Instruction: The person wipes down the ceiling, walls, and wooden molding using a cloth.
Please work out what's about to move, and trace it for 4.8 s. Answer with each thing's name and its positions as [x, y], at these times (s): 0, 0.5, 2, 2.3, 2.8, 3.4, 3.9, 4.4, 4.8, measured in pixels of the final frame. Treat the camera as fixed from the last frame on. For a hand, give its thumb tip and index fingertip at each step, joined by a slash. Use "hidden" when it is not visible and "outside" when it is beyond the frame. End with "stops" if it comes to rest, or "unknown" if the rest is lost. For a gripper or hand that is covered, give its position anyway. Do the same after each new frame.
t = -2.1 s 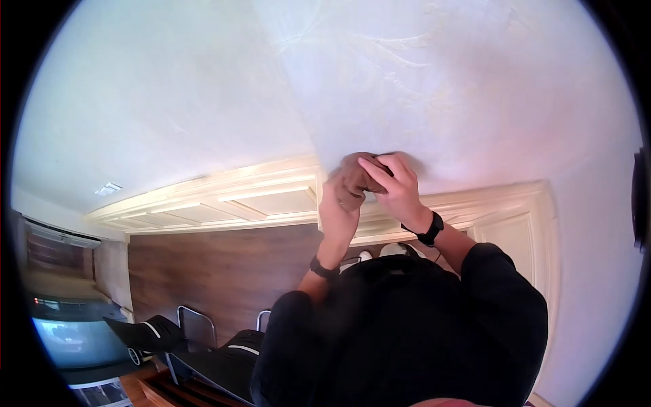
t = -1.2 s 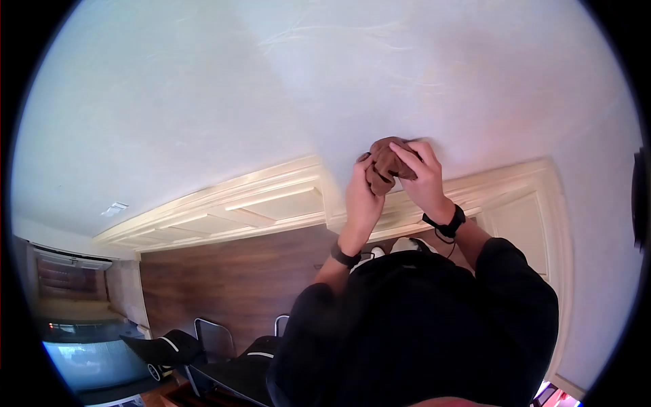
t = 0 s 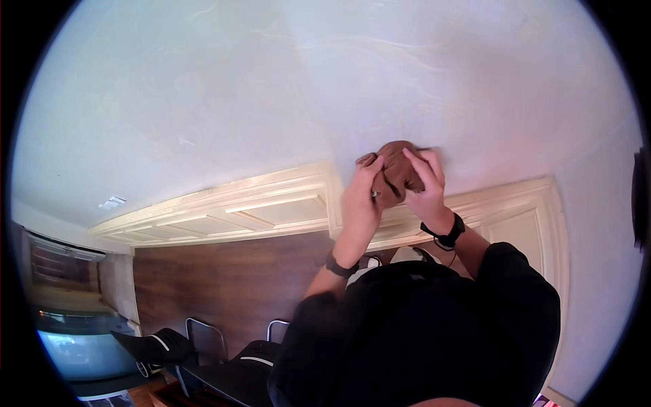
brown cloth: [395, 172] [385, 153] [382, 209] [392, 214] [368, 216] [380, 218] [454, 203] [503, 196] [482, 204]
left hand: [377, 183]/[379, 154] [369, 167]/[363, 134] [380, 218]/[373, 212] [388, 219]/[382, 212] [367, 223]/[361, 216] [375, 217]/[370, 216] [451, 206]/[446, 204] [498, 202]/[495, 196] [483, 211]/[480, 206]
right hand: [399, 178]/[403, 150] [403, 159]/[394, 127] [390, 218]/[386, 202] [398, 217]/[397, 203] [375, 219]/[376, 211] [390, 220]/[387, 213] [462, 206]/[459, 202] [509, 200]/[507, 193] [487, 206]/[487, 202]

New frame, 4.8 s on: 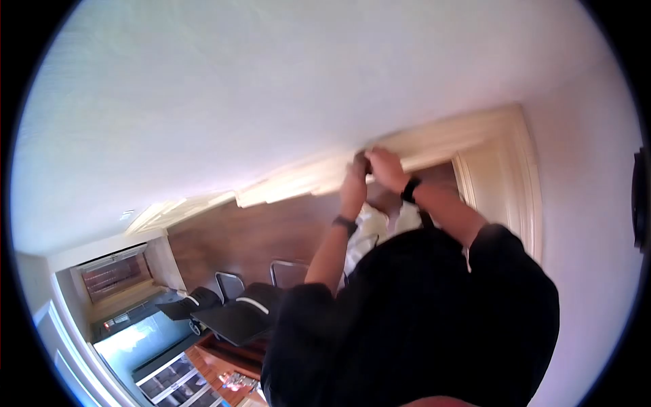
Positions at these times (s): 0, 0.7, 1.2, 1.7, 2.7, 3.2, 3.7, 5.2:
brown cloth: [362, 163] [348, 141] [322, 133] [232, 148] [277, 144] [348, 129] [310, 99] [548, 34]
left hand: [365, 171]/[359, 166] [362, 151]/[323, 112] [320, 150]/[304, 125] [249, 157]/[215, 142] [298, 149]/[264, 135] [344, 134]/[333, 115] [327, 102]/[289, 79] [531, 50]/[538, 5]
right hand: [370, 164]/[369, 160] [379, 159]/[350, 122] [338, 134]/[314, 113] [258, 148]/[219, 133] [291, 151]/[260, 136] [358, 131]/[348, 109] [343, 94]/[308, 70] [549, 43]/[561, 12]

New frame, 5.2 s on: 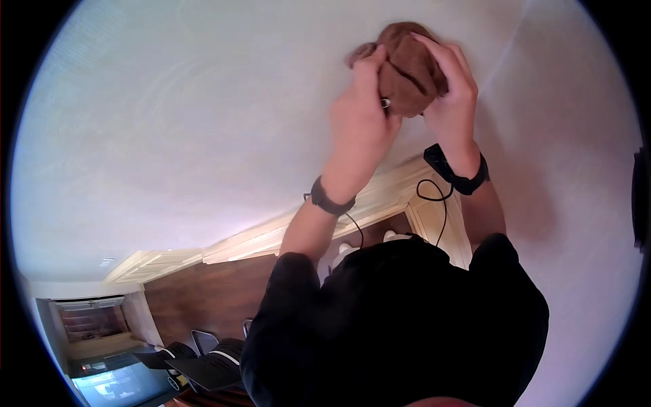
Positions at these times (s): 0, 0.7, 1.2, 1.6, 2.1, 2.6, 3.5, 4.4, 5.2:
brown cloth: [407, 69] [386, 157] [349, 197] [382, 182] [365, 189] [369, 186] [464, 180] [479, 219] [520, 301]
left hand: [396, 93]/[381, 48] [378, 172]/[370, 150] [347, 203]/[343, 202] [379, 189]/[377, 182] [364, 193]/[363, 192] [376, 184]/[372, 178] [455, 180]/[458, 170] [474, 212]/[479, 206] [510, 297]/[521, 289]
right hand: [420, 76]/[415, 38] [394, 154]/[391, 140] [360, 199]/[351, 187] [393, 184]/[388, 175] [374, 192]/[372, 182] [379, 190]/[378, 178] [466, 189]/[470, 180] [476, 225]/[483, 223] [513, 311]/[530, 304]

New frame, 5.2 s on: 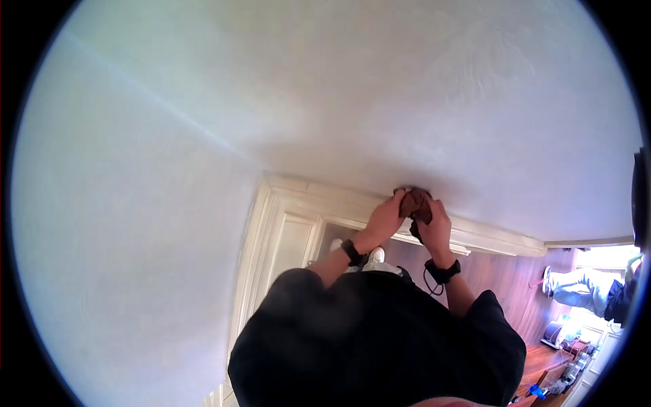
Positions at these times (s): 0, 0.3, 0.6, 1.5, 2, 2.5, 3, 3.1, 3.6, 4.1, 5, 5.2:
brown cloth: [415, 205] [402, 169] [346, 152] [330, 132] [217, 93] [198, 122] [276, 167] [299, 178] [348, 186] [335, 192] [466, 224] [458, 224]
left hand: [403, 212]/[404, 196] [389, 183]/[390, 145] [340, 156]/[335, 129] [323, 138]/[310, 108] [216, 103]/[197, 81] [203, 124]/[201, 117] [274, 173]/[272, 169] [290, 183]/[288, 177] [337, 186]/[338, 179] [327, 191]/[328, 185] [459, 221]/[458, 217] [449, 221]/[450, 214]
right hand: [419, 218]/[424, 196] [407, 184]/[421, 149] [359, 166]/[352, 138] [340, 147]/[336, 113] [238, 107]/[211, 77] [209, 128]/[185, 113] [285, 175]/[279, 161] [307, 184]/[305, 171] [352, 192]/[354, 183] [343, 199]/[346, 188] [469, 233]/[472, 219] [462, 230]/[465, 217]

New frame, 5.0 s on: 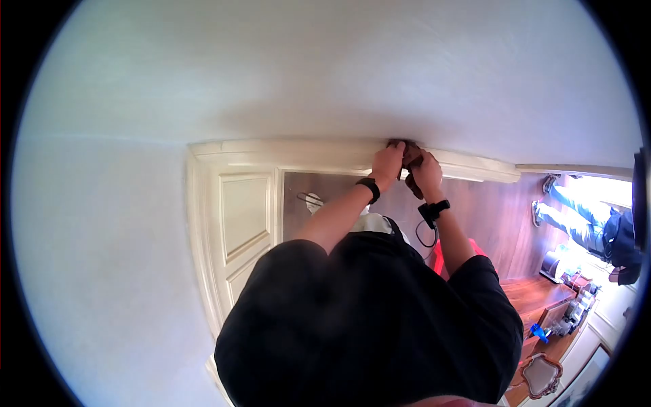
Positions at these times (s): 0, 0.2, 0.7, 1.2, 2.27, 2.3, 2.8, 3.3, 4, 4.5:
brown cloth: [410, 156] [401, 156] [373, 165] [403, 133] [386, 115] [382, 116] [456, 67] [499, 131] [581, 149] [518, 155]
left hand: [400, 153]/[399, 149] [391, 155]/[390, 148] [364, 170]/[362, 160] [396, 165]/[385, 104] [370, 131]/[369, 105] [365, 133]/[364, 107] [443, 82]/[436, 38] [482, 141]/[488, 113] [572, 157]/[585, 135] [510, 163]/[520, 147]
right hand: [414, 164]/[417, 150] [406, 162]/[408, 148] [380, 170]/[380, 154] [407, 145]/[431, 110] [387, 123]/[396, 101] [383, 126]/[392, 103] [476, 88]/[492, 31] [501, 143]/[522, 119] [575, 151]/[596, 146] [511, 154]/[525, 147]

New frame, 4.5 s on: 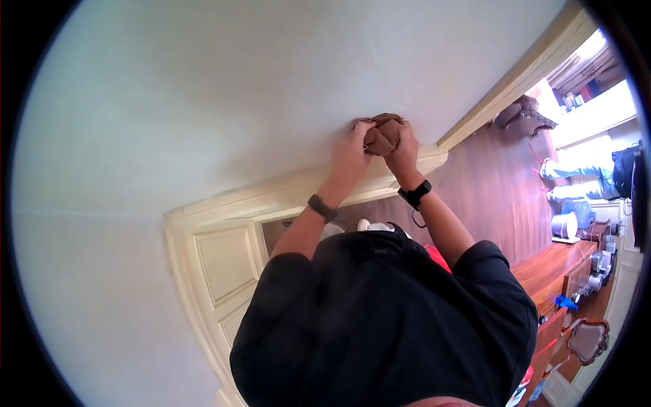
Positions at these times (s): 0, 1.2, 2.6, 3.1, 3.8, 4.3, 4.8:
brown cloth: [382, 134] [407, 165] [337, 182] [300, 211] [366, 194] [366, 194] [393, 188]
left hand: [375, 147]/[372, 126] [397, 167]/[399, 160] [331, 187]/[330, 170] [302, 219]/[295, 205] [365, 204]/[361, 189] [366, 201]/[363, 192] [393, 197]/[388, 184]
right hand: [380, 137]/[388, 122] [408, 168]/[414, 158] [343, 186]/[342, 173] [305, 215]/[302, 202] [371, 199]/[370, 185] [371, 198]/[370, 186] [398, 192]/[397, 180]

